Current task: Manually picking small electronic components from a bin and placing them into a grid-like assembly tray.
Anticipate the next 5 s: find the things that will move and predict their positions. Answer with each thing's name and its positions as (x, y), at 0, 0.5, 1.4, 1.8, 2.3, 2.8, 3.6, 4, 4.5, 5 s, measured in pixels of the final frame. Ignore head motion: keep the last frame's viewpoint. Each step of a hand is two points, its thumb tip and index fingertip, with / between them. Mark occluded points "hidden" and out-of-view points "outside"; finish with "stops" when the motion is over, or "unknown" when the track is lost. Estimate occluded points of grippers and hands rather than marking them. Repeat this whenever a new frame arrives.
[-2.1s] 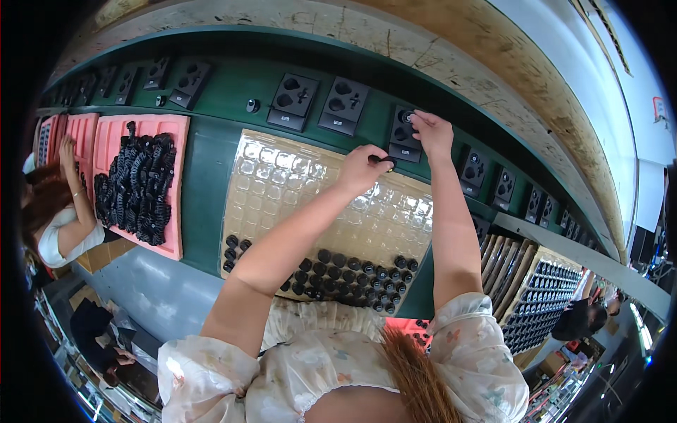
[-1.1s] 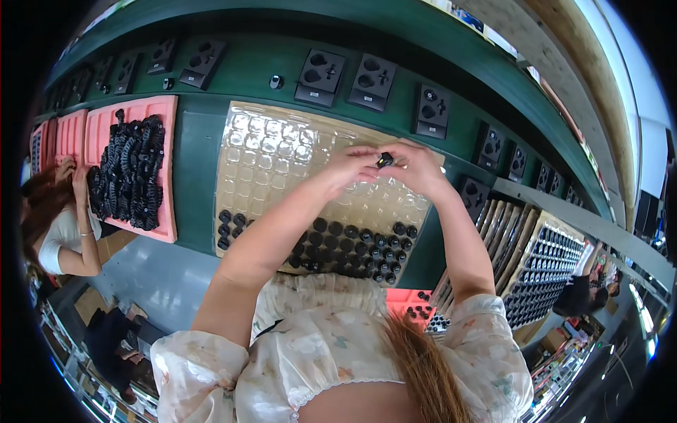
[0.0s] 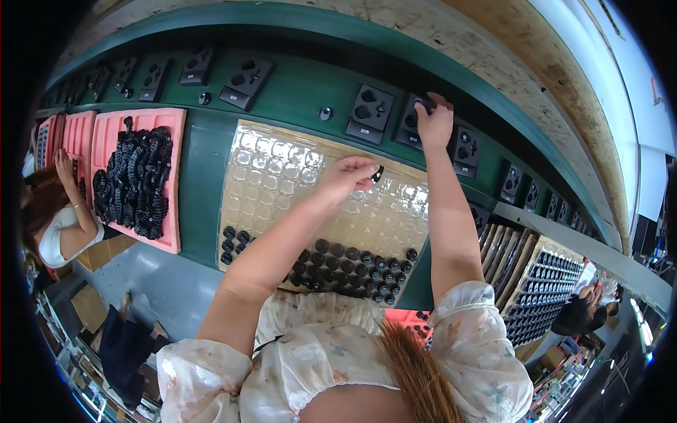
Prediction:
small round black component: (378, 173) (378, 170) (440, 149) (441, 124) (459, 132) hidden hidden hidden hidden hidden
small round black component: (411, 254) (411, 254) (419, 246) (423, 242) (400, 200) (390, 196) (379, 201) (380, 192) (370, 192) (367, 178)
small round black component: (326, 113) (326, 113) (326, 113) (326, 113) (326, 113) (326, 113) (473, 170) (431, 112) (431, 115) hidden
left hand: (376, 167)/(376, 166) (372, 161)/(374, 163) (412, 255)/(420, 248) (413, 249)/(416, 242) (394, 204)/(392, 195) (387, 201)/(384, 193) (372, 205)/(370, 194) (373, 198)/(371, 187) (367, 198)/(366, 188) (361, 175)/(364, 173)
right hand: (418, 107)/(427, 99) (410, 129)/(430, 109) (433, 155)/(437, 143) (439, 122)/(445, 120) (460, 131)/(464, 130) (434, 153)/(467, 134) (447, 155)/(457, 147) (426, 110)/(427, 105) (431, 110)/(431, 112) (414, 134)/(432, 114)

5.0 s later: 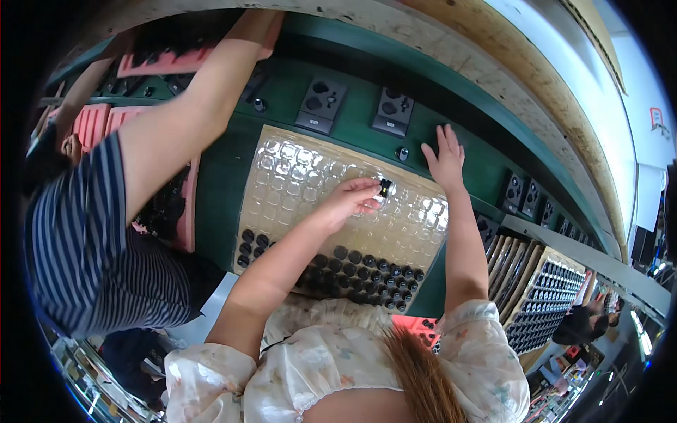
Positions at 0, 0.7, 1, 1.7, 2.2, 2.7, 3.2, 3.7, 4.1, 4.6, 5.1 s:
small round black component: (385, 187) (409, 128) (425, 112) hidden hidden hidden hidden hidden hidden hidden hidden
small round black component: (340, 252) hidden hidden (352, 193) (353, 186) (363, 194) (356, 178) (356, 178) (358, 186) (415, 140) (413, 121)
small round black component: (402, 153) (402, 153) (402, 153) (402, 153) (402, 153) (463, 180) (410, 122) hidden hidden hidden hidden
small round black component: hidden hidden hidden (350, 254) (350, 254) (350, 254) (350, 254) (350, 254) (350, 254) (353, 242) (356, 227)
left hand: (377, 184)/(379, 182) (338, 262)/(342, 255) (337, 256)/(340, 250) (352, 198)/(351, 190) (348, 177)/(358, 178) (368, 184)/(375, 185) (363, 182)/(365, 181) (360, 183)/(360, 173) (361, 195)/(358, 164) (343, 259)/(351, 251) (352, 231)/(353, 220)
right hand: (424, 146)/(441, 128) (406, 135)/(406, 123) (424, 108)/(431, 107) (444, 120)/(456, 117) (428, 141)/(436, 130) (464, 186)/(474, 181) (436, 132)/(438, 129) (440, 143)/(448, 134) (399, 164)/(409, 143) (410, 144)/(415, 136) (412, 123)/(418, 118)

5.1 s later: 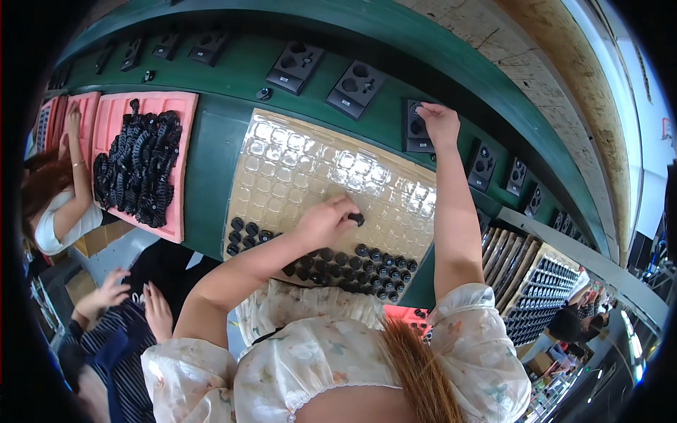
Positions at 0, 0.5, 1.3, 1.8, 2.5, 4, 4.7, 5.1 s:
small round black component: (421, 109) (433, 118) hidden hidden hidden hidden hidden hidden
small round black component: (357, 219) (352, 194) hidden hidden (354, 181) (436, 144) (464, 122) hidden
small round black component: (381, 122) (381, 122) (508, 174) (509, 155) (472, 113) hidden hidden hidden
small round black component: hidden hidden hidden hidden (364, 251) hidden (369, 219) (370, 210)
left hand: (353, 223)/(355, 213) (348, 200)/(347, 190) (442, 151)/(451, 127) (442, 162)/(447, 141) (364, 187)/(367, 179) (361, 262)/(369, 255) (361, 223)/(369, 214) (363, 214)/(368, 203)
right hand: (420, 111)/(426, 106) (459, 140)/(466, 133) (474, 169)/(482, 162) (468, 146)/(472, 138) (453, 116)/(455, 117) (430, 157)/(434, 145) (470, 119)/(472, 120) (478, 126)/(485, 121)

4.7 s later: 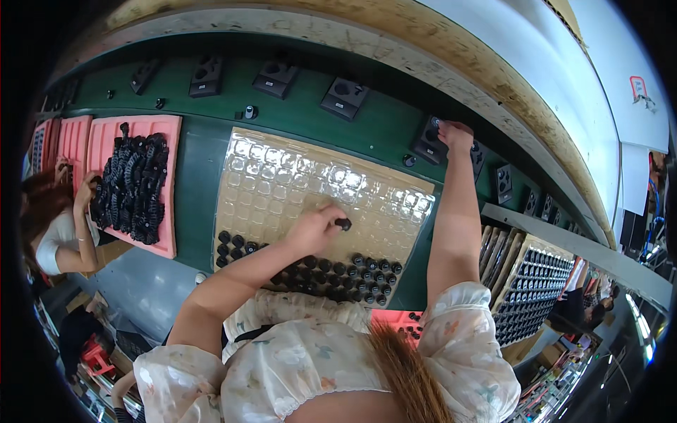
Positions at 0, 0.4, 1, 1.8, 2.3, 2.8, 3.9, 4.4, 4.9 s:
small round black component: (343, 223) (343, 214) (368, 224) (411, 109) hidden hidden hidden hidden hidden
small round black component: (358, 258) (358, 258) (358, 258) (357, 240) (347, 203) (363, 179) hidden hidden hidden
small round black component: (250, 111) (250, 111) (250, 111) (250, 111) (250, 111) (250, 111) (359, 152) (350, 161) (330, 194)
small round black component: (160, 103) (160, 103) (160, 103) (160, 103) (160, 103) (160, 103) (160, 103) (160, 103) (295, 126)
left hand: (336, 228)/(342, 219) (337, 220)/(341, 209) (359, 220)/(363, 217) (357, 244)/(358, 237) (344, 203)/(345, 196) (354, 173)/(359, 165) (354, 150)/(359, 144) (340, 158)/(350, 155) (298, 136)/(300, 121)
right hand: (440, 119)/(443, 120) (448, 125)/(455, 119) (384, 225)/(379, 188) (411, 92)/(424, 88) (411, 111)/(427, 103) (363, 193)/(356, 172) (419, 107)/(430, 102) (361, 161)/(353, 142) (358, 176)/(357, 164)

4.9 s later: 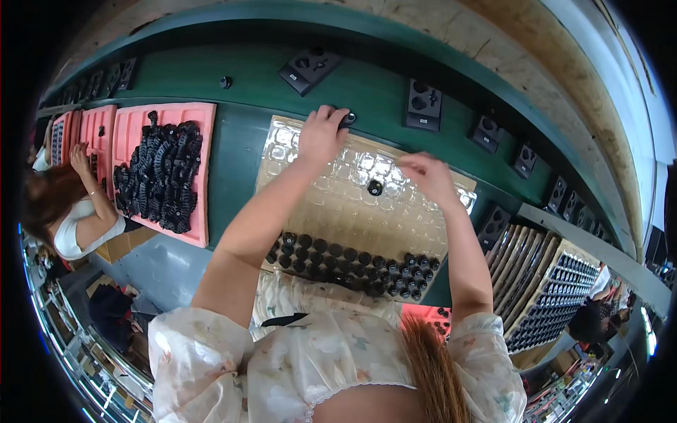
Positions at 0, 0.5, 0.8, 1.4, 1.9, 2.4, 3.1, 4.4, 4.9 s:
small round black component: (374, 187) (392, 187) (428, 191) (478, 121) hidden hidden hidden hidden hidden
small round black component: (348, 117) (362, 127) (368, 125) (385, 154) (391, 148) (367, 151) (427, 88) hidden hidden
small round black component: (225, 81) (225, 81) (225, 81) (225, 81) (225, 81) (225, 81) (308, 99) (509, 266) (532, 256)
left hand: (343, 127)/(346, 111) (368, 128)/(378, 115) (380, 124)/(382, 116) (383, 177)/(389, 163) (392, 173)/(398, 156) (381, 172)/(384, 140) (333, 112)/(333, 97) (458, 214)/(462, 205) (475, 216)/(468, 213)
right hand: (404, 171)/(403, 158) (393, 193)/(396, 177) (428, 197)/(430, 179) (480, 123)/(487, 117) (480, 122)/(489, 114) (384, 162)/(385, 148) (439, 91)/(445, 88) (447, 225)/(457, 210) (493, 227)/(505, 222)

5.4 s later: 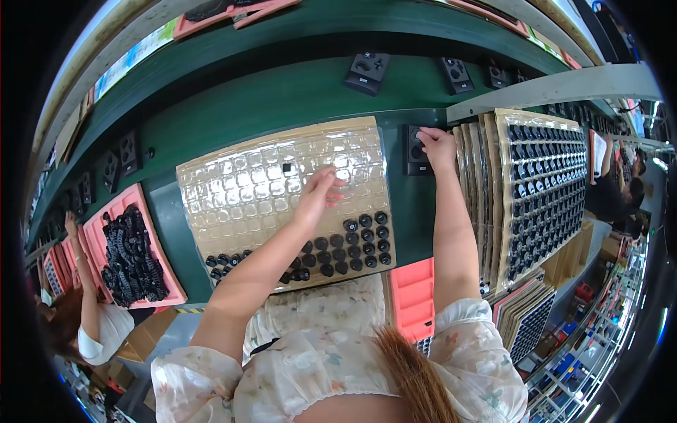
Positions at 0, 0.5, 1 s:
black box insert with round recesses: (418, 150) (411, 143) (307, 69)
left hand: (329, 172)/(334, 169) (282, 191)/(285, 184) (234, 213)/(234, 203)
right hand: (418, 136)/(420, 131) (402, 160)/(429, 137) (314, 80)/(330, 53)

